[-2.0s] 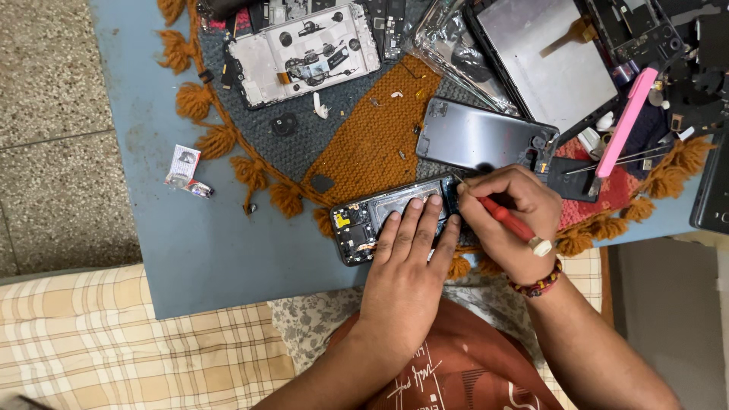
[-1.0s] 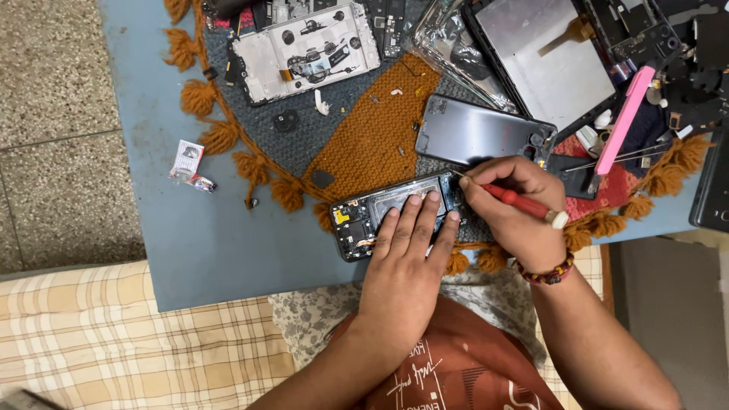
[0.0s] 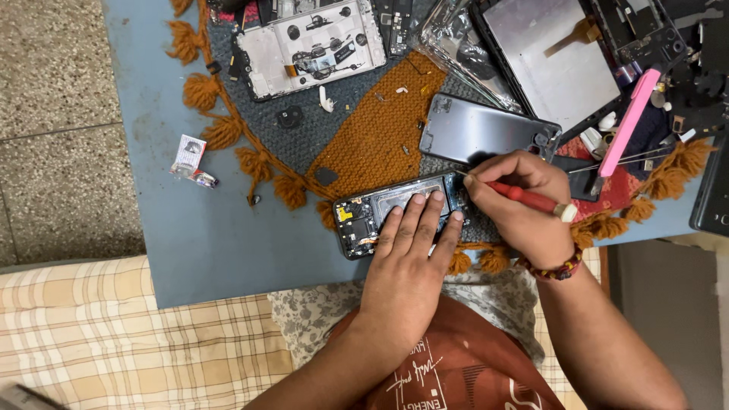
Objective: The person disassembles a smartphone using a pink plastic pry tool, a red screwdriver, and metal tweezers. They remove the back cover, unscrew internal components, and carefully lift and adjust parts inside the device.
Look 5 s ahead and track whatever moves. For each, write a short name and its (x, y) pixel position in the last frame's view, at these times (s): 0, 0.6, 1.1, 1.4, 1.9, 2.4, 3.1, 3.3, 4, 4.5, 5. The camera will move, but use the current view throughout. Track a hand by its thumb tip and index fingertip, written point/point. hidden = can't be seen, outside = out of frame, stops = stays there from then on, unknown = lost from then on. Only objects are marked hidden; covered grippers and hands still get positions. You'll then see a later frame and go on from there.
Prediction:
red screwdriver: (526, 197) (536, 179) (534, 182) (525, 185) (519, 185) (532, 182) (514, 189) (514, 188) (513, 187) (530, 182) (488, 213)
right hand: (473, 183)/(482, 180) (475, 179)/(483, 177) (476, 178)/(485, 176) (468, 183)/(475, 179) (465, 184)/(471, 181) (472, 181)/(481, 179) (459, 188)/(464, 185) (459, 189)/(464, 184) (458, 187)/(462, 185) (466, 183)/(472, 177) (456, 191)/(445, 175)

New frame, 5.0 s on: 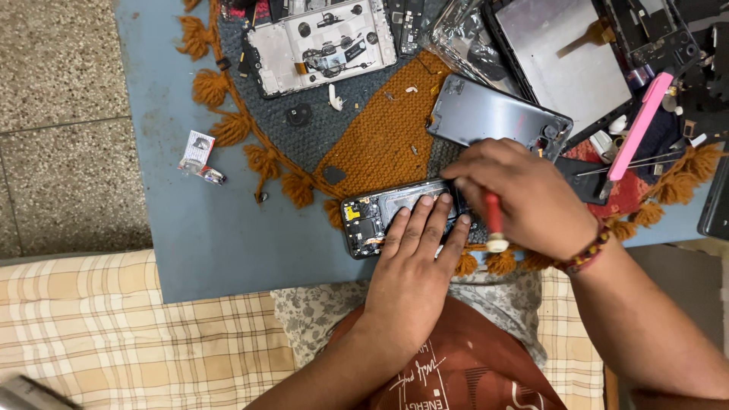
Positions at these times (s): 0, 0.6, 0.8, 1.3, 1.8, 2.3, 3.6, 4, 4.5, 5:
red screwdriver: (493, 214) (479, 214) (487, 212) (480, 212) (477, 213) (492, 208) (507, 212) (524, 199) (606, 248) (592, 250)
left hand: (440, 258)/(461, 219) (440, 260)/(460, 217) (441, 259)/(459, 217) (439, 260)/(458, 218) (442, 260)/(456, 223) (440, 259)/(459, 219) (441, 258)/(460, 216) (440, 257)/(459, 217) (447, 261)/(462, 217) (442, 332)/(446, 297)
right hand: (461, 192)/(451, 176) (452, 195)/(448, 176) (462, 193)/(453, 173) (457, 193)/(448, 176) (456, 193)/(446, 179) (463, 190)/(453, 174) (478, 190)/(470, 176) (481, 180)/(483, 172) (554, 201)/(563, 203) (543, 214)/(554, 216)

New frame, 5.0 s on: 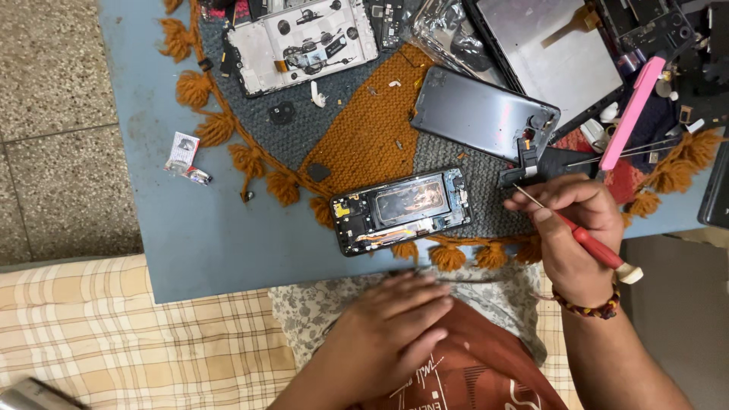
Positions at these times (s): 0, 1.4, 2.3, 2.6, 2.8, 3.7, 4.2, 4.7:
red screwdriver: (590, 243) (575, 237) (575, 239) (566, 250) (542, 257) (520, 241) (537, 241) (518, 254)
opened black smartphone: (401, 212) (401, 212) (401, 212) (401, 212) (401, 212) (401, 193) (419, 191) (437, 183)
left hand: (439, 329)/(442, 293) (280, 232)/(269, 221) (279, 229)/(272, 214) (288, 275)/(286, 273) (331, 325)/(329, 317) (371, 250)/(341, 181) (384, 252)/(359, 186) (396, 241)/(369, 172)
right hand: (540, 207)/(551, 209) (525, 209)/(538, 208) (524, 213)/(536, 214) (515, 226)/(529, 223) (493, 235)/(509, 232) (474, 223)/(488, 220) (487, 218)/(503, 217) (468, 237)/(486, 234)

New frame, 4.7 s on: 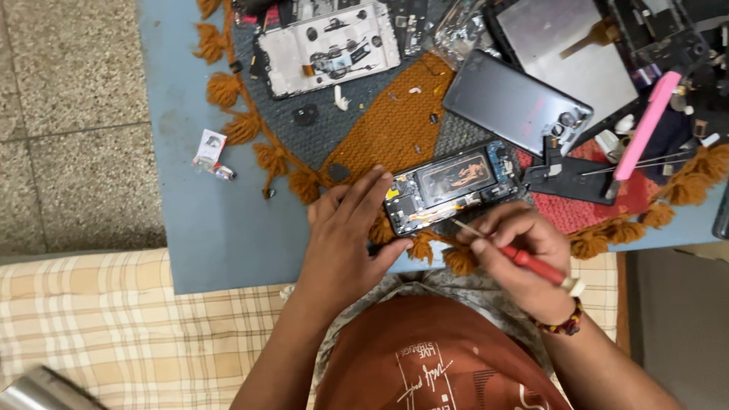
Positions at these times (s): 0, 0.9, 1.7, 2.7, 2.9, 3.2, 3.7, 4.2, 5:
red screwdriver: (529, 262) (475, 280) (447, 274) (433, 246) (434, 239) (462, 241) (524, 262) (516, 253) (521, 248)
left hand: (407, 245)/(384, 176) (408, 246)/(381, 170) (406, 243)/(381, 168) (409, 240)/(378, 166) (408, 241)/(376, 164) (413, 241)/(373, 161) (414, 242)/(380, 169) (414, 241)/(380, 171) (418, 322)/(411, 316)
right hand: (479, 243)/(498, 241) (426, 263)/(442, 264) (409, 248)/(423, 250) (397, 221)/(409, 219) (399, 215)/(411, 214) (419, 215)/(434, 216) (474, 247)/(494, 247) (464, 244)/(480, 245) (471, 238)/(489, 236)

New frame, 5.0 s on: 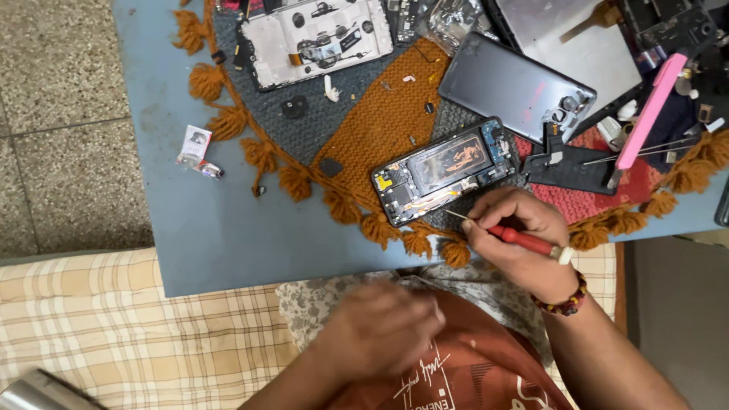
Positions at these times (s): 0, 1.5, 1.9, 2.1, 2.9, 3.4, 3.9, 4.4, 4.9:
red screwdriver: (519, 239) (545, 228) (556, 226) (563, 221) (554, 212) (537, 218) (538, 214) (577, 215) (596, 239)
left hand: (416, 315)/(409, 308) (394, 206)/(383, 193) (393, 204)/(380, 195) (390, 232)/(376, 224) (401, 232)/(370, 164) (400, 228)/(373, 165) (398, 228)/(373, 165) (395, 229)/(371, 164) (390, 228)/(367, 164)
right hand: (469, 229)/(487, 227) (494, 213)/(514, 213) (508, 209)/(529, 207) (511, 203)/(531, 204) (504, 201)/(521, 201) (490, 209)/(506, 209) (492, 205)/(509, 205) (529, 192)/(546, 198) (547, 212)/(566, 214)

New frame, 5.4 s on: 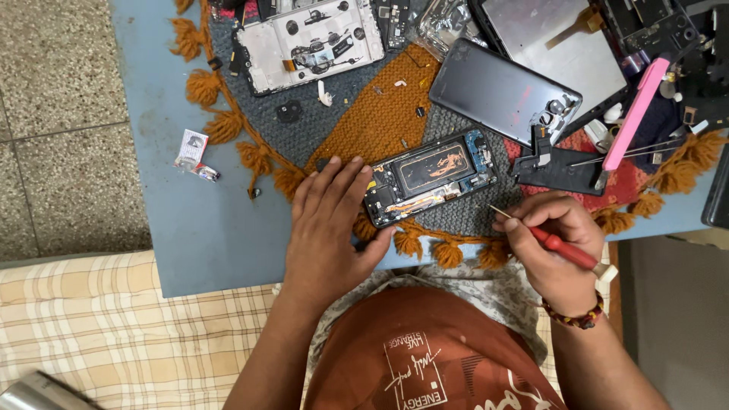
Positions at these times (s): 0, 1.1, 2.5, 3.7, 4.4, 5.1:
red screwdriver: (562, 247) (539, 283) (669, 123) stops
opened black smartphone: (428, 178) (428, 176) (426, 173) (434, 178) (440, 179) (443, 182)
metal tweezers: (629, 153) (629, 153) (631, 149) (637, 205) (441, 242) (423, 233)
left hand: (389, 230)/(365, 167) (388, 229)/(370, 173) (390, 226)/(368, 169) (403, 235)/(371, 169) (406, 240)/(375, 169) (406, 244)/(375, 172)
right hand: (513, 222)/(531, 221) (526, 305)/(519, 295) (643, 149)/(647, 139) (617, 201)/(629, 203) (415, 222)/(429, 222) (405, 220)/(416, 223)

